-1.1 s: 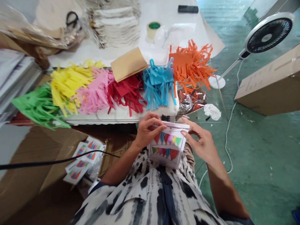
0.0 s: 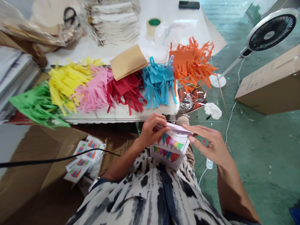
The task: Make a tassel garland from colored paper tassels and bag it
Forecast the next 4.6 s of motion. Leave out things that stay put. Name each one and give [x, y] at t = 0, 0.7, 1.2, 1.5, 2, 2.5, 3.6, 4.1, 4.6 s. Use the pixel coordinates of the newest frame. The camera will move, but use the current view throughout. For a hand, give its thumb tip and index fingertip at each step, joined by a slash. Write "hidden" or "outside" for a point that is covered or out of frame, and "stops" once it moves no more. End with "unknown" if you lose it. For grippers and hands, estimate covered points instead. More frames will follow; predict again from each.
white box printed with tassel garland picture: [170, 147] [170, 146] [163, 144] [164, 144] [164, 145] [166, 145] stops
left hand: [170, 129]/[167, 126] [170, 127]/[174, 123] [168, 126]/[164, 125] [167, 124]/[174, 123] [167, 126]/[175, 124] [166, 127]/[174, 125] [177, 125]/[184, 123] stops
right hand: [190, 137]/[183, 126] [194, 133]/[190, 122] [179, 133]/[177, 127] [180, 133]/[183, 123] [181, 135]/[182, 125] [182, 135]/[186, 126] [184, 134]/[185, 125] [183, 133]/[186, 120] [179, 129]/[178, 121]

